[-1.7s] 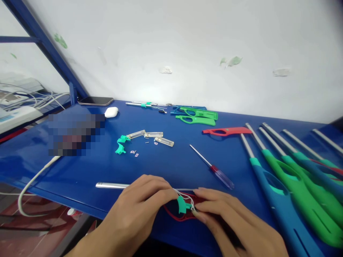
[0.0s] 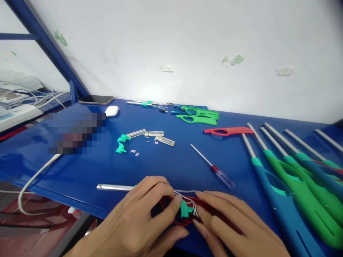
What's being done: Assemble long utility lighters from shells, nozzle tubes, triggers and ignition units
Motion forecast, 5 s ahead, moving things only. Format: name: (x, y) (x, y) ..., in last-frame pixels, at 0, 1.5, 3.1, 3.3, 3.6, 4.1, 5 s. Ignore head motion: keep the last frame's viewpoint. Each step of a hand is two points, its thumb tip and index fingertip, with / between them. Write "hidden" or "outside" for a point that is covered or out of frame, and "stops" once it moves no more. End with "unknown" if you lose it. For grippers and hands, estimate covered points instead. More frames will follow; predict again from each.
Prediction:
red lighter body with nozzle tube and green trigger: (184, 207) (182, 204) (181, 198) stops
clear plastic gas cartridge: (165, 141) (165, 141) (165, 141) (165, 141) (164, 139) (183, 141) (184, 157)
small white valve lever: (133, 151) (133, 151) (133, 151) (133, 151) (133, 152) (138, 151) (154, 148)
left hand: (181, 219)/(185, 207) (138, 193)/(160, 193) (116, 133)/(121, 135) (121, 139)/(125, 143) (127, 150)/(130, 151) (127, 148)/(127, 154) (157, 146)/(149, 151)
right hand: (202, 220)/(193, 210) (205, 216)/(200, 218) unknown

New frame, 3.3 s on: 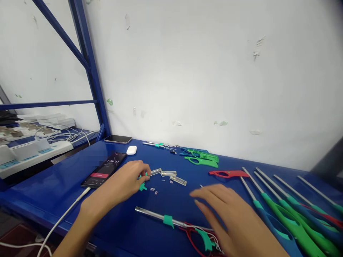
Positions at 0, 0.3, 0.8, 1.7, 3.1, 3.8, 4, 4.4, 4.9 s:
clear plastic gas cartridge: (178, 181) (178, 179) (197, 181) (202, 194) (197, 194) (200, 200) (199, 201) (194, 203) (227, 193)
small white valve lever: (152, 189) (152, 189) (161, 188) (181, 184) (188, 191) (194, 203) (193, 203) (189, 205) (217, 190)
left hand: (147, 175)/(148, 179) (149, 187)/(150, 188) (148, 185)/(148, 191) (186, 182)/(177, 187) (190, 187)/(186, 188) (197, 200)/(165, 204) (194, 201)/(161, 205) (190, 204)/(159, 206) (198, 204)/(203, 209)
right hand: (197, 196)/(185, 190) (174, 184)/(177, 176) (200, 181)/(196, 182) (204, 199)/(198, 198) (206, 194)/(190, 192) (215, 193)/(201, 206) (218, 197)/(202, 208) (220, 209)/(198, 210) (233, 185)/(238, 210)

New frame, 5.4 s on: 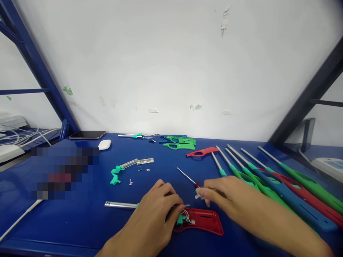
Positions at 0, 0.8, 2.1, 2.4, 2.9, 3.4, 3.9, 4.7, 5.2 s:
clear plastic gas cartridge: (203, 193) (196, 200) (194, 200) (194, 200) (194, 200) (193, 200) (193, 201) (196, 198) (195, 198)
small white valve lever: (197, 196) (190, 204) (188, 203) (188, 203) (188, 203) (188, 203) (187, 201) (187, 198) (186, 198)
left hand: (180, 203)/(187, 214) (180, 200)/(187, 210) (180, 200)/(186, 210) (179, 200)/(186, 210) (179, 200)/(186, 211) (179, 201)/(185, 211) (179, 202)/(184, 213) (177, 196)/(183, 205) (177, 196)/(185, 206)
right hand: (199, 188)/(204, 203) (193, 194)/(204, 213) (189, 193)/(207, 213) (190, 193)/(208, 214) (189, 194)/(208, 214) (190, 195)/(206, 214) (190, 198)/(201, 214) (193, 196)/(196, 211) (194, 197)/(198, 214)

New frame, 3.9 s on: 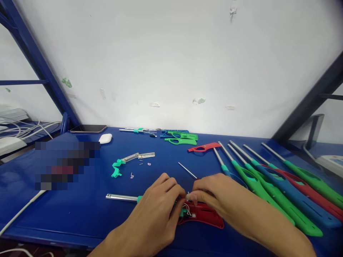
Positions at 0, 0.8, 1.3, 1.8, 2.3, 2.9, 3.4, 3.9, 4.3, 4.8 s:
clear plastic gas cartridge: (194, 195) (197, 192) (197, 193) (197, 193) (197, 194) (202, 195) (201, 202) (200, 206) stops
small white valve lever: (189, 195) (188, 192) (188, 192) (189, 192) (188, 192) (191, 194) (193, 201) (193, 205) stops
left hand: (181, 196)/(186, 207) (179, 190)/(184, 199) (179, 190)/(186, 200) (179, 188)/(185, 197) (179, 190)/(186, 200) (164, 204)/(179, 198) (165, 202)/(177, 205) stops
right hand: (191, 192)/(202, 208) (195, 190)/(197, 205) (196, 191)/(200, 208) (198, 189)/(197, 203) (196, 192)/(197, 206) (200, 193)/(195, 196) (206, 202)/(196, 202) (207, 204)/(196, 205) (210, 205)/(196, 205) (215, 208)/(195, 205)

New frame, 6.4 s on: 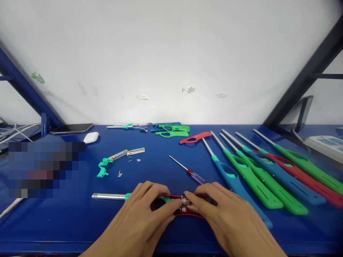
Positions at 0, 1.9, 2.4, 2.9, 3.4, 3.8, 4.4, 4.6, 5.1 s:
red shell cover half: (196, 138) (196, 138) (196, 138) (196, 138) (194, 138) (194, 139) (188, 141) (187, 140) (178, 125)
left hand: (166, 210)/(184, 201) (161, 214)/(180, 208) (161, 213)/(183, 206) (164, 211)/(179, 205) (157, 199)/(169, 182) (146, 186)/(158, 185) (142, 178)/(152, 174) (142, 176)/(152, 174) (138, 163)/(142, 142)
right hand: (204, 200)/(185, 195) (217, 207)/(204, 203) unknown

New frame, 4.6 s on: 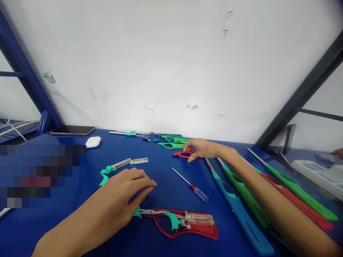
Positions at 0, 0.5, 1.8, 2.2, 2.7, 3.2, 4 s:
red lighter body with nozzle tube and green trigger: (173, 220) (173, 220) (172, 222) (172, 223) (172, 223) (172, 224) (178, 206)
red shell cover half: (189, 153) (188, 142) (185, 222) (185, 222) (184, 223) (184, 224) (189, 207)
left hand: (150, 189)/(157, 187) (149, 175)/(153, 154) (151, 215)/(150, 219) (149, 214)/(150, 220) (149, 213)/(151, 220) (138, 213)/(151, 219) (152, 196)/(159, 195)
right hand: (185, 157)/(183, 152) (181, 153)/(183, 141) (191, 230)/(181, 212) (191, 232)/(179, 211) (185, 226)/(177, 212) (186, 227)/(177, 217) (187, 208)/(184, 206)

